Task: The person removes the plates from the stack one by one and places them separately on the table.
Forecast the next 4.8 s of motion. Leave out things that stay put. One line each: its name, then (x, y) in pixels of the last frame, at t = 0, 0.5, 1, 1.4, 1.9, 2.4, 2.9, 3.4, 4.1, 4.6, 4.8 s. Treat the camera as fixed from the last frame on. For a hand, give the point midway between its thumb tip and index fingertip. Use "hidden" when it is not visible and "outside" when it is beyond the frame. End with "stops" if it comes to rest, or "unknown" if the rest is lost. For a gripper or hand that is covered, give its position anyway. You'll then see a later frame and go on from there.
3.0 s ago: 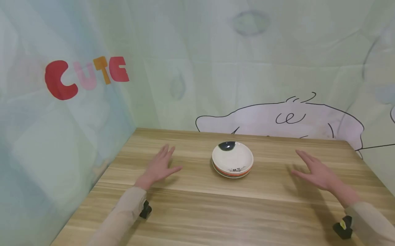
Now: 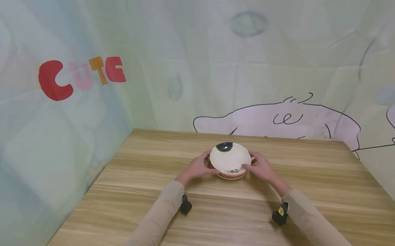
white plate with dark patch: (230, 158) (231, 158) (233, 158) (234, 158) (235, 158) (236, 158) (241, 158) (251, 157) (265, 157) (271, 159) (272, 160)
right hand: (236, 158) (238, 157) (240, 156) (242, 155) (243, 155) (246, 154) (249, 154) (260, 153) (274, 154) (279, 157) (280, 158)

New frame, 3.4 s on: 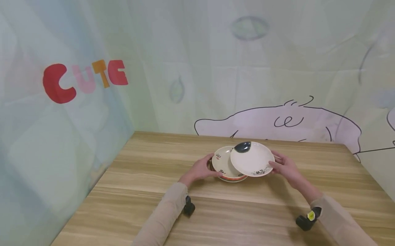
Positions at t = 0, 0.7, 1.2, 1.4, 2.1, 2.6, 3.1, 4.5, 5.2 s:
white plate with dark patch: (252, 159) (267, 159) (272, 161) (274, 162) (276, 166) (275, 169) stops
right hand: (262, 156) (275, 157) (280, 159) (282, 160) (284, 165) (282, 170) (282, 172) (268, 159) (247, 157)

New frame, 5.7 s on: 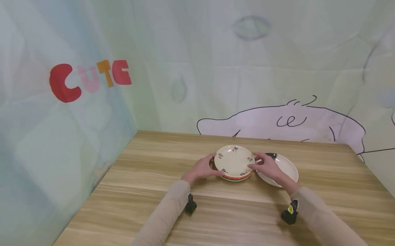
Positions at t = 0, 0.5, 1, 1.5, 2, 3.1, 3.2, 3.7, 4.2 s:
cream floral plate: (235, 161) (234, 160) (235, 161) (237, 162) (239, 163) (245, 161) (247, 161) (260, 160) (275, 162)
right hand: (242, 158) (242, 159) (243, 159) (245, 158) (246, 158) (253, 156) (255, 156) (269, 156) (284, 158)

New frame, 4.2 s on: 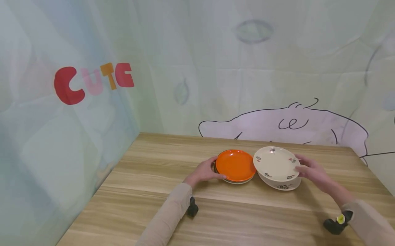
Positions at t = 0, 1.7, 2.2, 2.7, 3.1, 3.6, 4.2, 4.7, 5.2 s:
cream floral plate: (276, 164) (321, 174) (327, 176) (327, 179) stops
right hand: (285, 160) (332, 177) (340, 179) (339, 182) (339, 183) (339, 185) (341, 178) (310, 164) (281, 159)

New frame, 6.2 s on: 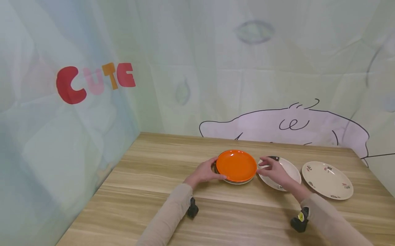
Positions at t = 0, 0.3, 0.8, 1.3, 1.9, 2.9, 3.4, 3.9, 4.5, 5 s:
orange plate: (236, 165) (236, 165) (237, 165) (237, 165) (237, 166) (239, 166) (242, 167) (244, 167) (249, 168) (259, 171)
right hand: (250, 163) (246, 164) (244, 165) (243, 165) (244, 165) (248, 164) (251, 163) (253, 162) (258, 162) (268, 165)

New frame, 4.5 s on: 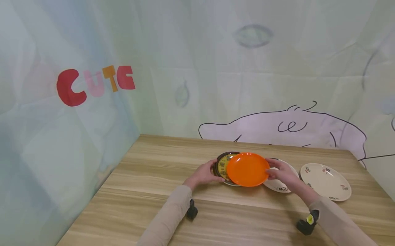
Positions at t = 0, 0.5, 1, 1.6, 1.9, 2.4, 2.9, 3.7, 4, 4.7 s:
orange plate: (248, 169) (258, 172) (267, 175) (279, 184) (282, 191) (284, 205) (287, 217) (289, 220) stops
right hand: (257, 164) (267, 166) (276, 169) (287, 176) (291, 182) (290, 191) (291, 200) (291, 203) (291, 203) (292, 198)

